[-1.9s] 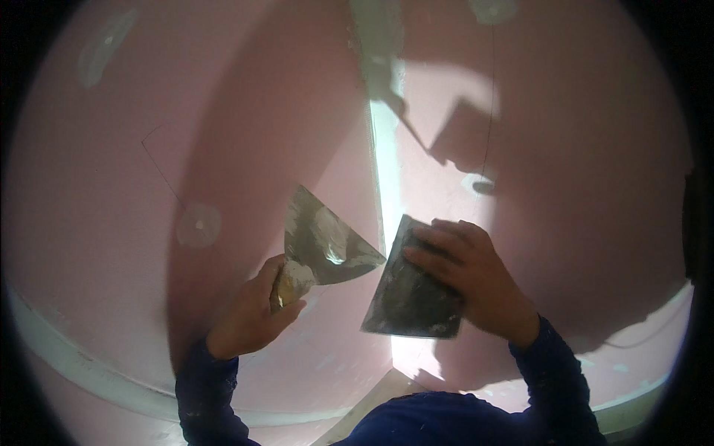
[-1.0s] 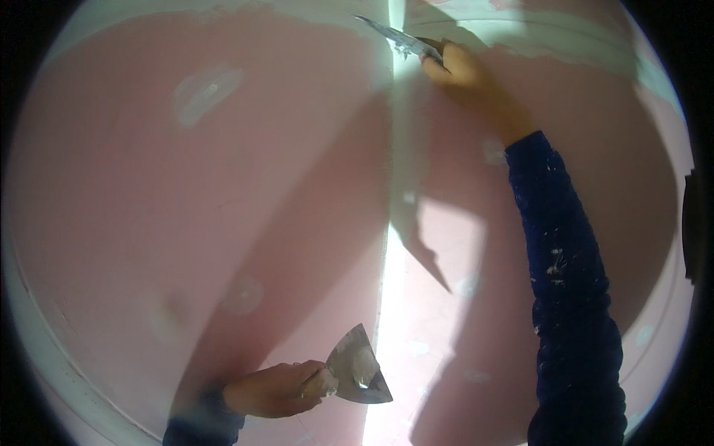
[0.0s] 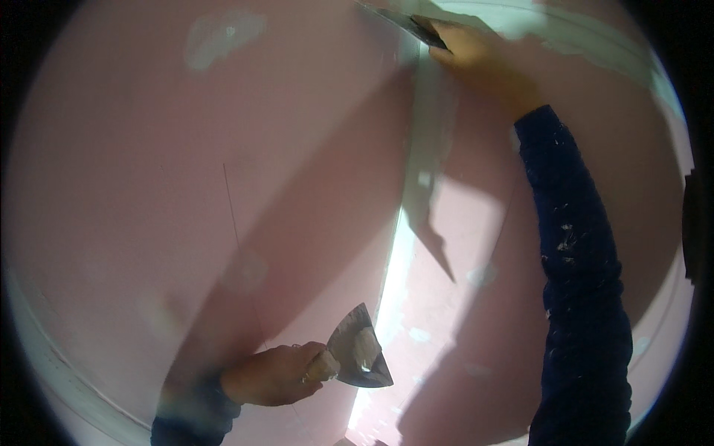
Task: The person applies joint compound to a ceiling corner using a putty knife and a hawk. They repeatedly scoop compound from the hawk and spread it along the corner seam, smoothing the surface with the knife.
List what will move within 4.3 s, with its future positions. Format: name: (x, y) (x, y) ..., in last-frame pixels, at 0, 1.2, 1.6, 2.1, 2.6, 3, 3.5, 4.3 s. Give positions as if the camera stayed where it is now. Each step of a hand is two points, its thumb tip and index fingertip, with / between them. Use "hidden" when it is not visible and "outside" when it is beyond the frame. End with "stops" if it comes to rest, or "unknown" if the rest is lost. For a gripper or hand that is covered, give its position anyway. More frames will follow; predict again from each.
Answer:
triangular putty knife with handle: (351, 355) (377, 400) (372, 408) (374, 404) (373, 406) (372, 405) (373, 401) (378, 401)
dark rectangular scraper blade: (407, 26) (406, 165) (399, 215) (439, 155) (439, 33) (427, 41) (405, 80) (441, 31)
left hand: (325, 389)/(325, 357) (364, 426)/(363, 405) (367, 433)/(360, 418) (364, 425)/(358, 414) (365, 432)/(359, 421) (363, 427)/(358, 418) (367, 430)/(361, 416) (370, 426)/(364, 413)
right hand: (429, 44)/(418, 17) (427, 179)/(421, 140) (419, 219)/(416, 189) (437, 175)/(443, 139) (446, 48)/(442, 37) (441, 55)/(439, 48) (426, 105)/(422, 77) (444, 38)/(451, 42)

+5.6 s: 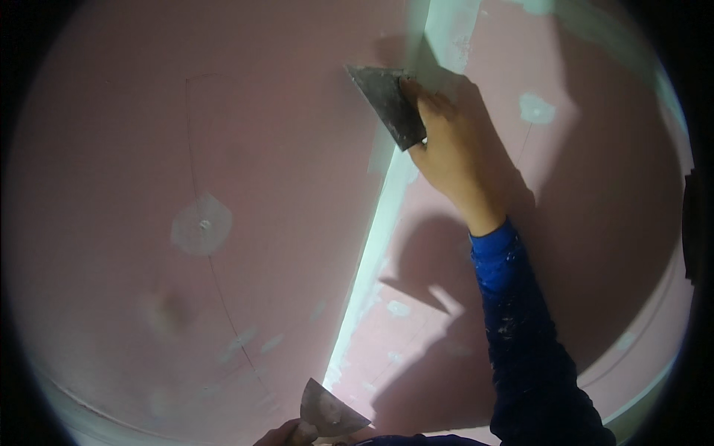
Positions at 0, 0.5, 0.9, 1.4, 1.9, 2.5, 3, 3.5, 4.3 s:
triangular putty knife with handle: (326, 414) (325, 414) (319, 417) (319, 421) (323, 401) (317, 414) (305, 409) (327, 422) (303, 411)
dark rectangular scraper blade: (390, 103) (356, 201) (344, 243) (357, 307) (393, 412) (363, 395) (368, 393) (343, 380) (346, 390)
left hand: (311, 434)/(308, 424) (313, 434)/(309, 421) (307, 439)/(300, 425) outside/(299, 437) (325, 440)/(310, 414) outside/(300, 423) (310, 445)/(295, 419) outside/(307, 429) outside/(285, 426)
right hand: (422, 128)/(410, 81) (389, 209)/(381, 170) (365, 249)/(363, 216) (362, 318)/(364, 285) (389, 423)/(377, 404) (370, 405)/(357, 387) (374, 400)/(368, 394) (348, 388)/(339, 381) (357, 401)/(340, 384)

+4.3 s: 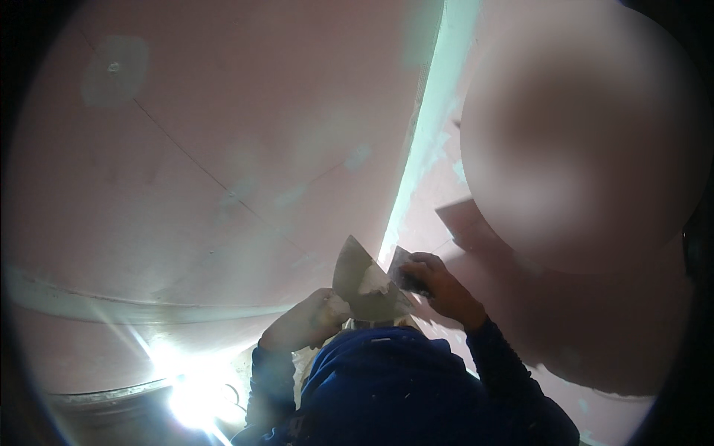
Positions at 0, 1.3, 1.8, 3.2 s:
triangular putty knife with handle: (360, 285) (357, 297) (331, 290) (301, 333)
dark rectangular scraper blade: (409, 273) (430, 258) (417, 266) (389, 229)
left hand: (342, 329)/(339, 296) (326, 328)/(330, 296) (304, 325)/(304, 294) (295, 344)/(293, 343)
right hand: (416, 288)/(406, 265) (433, 294)/(412, 294) (418, 296)/(403, 295) (393, 227)/(391, 222)

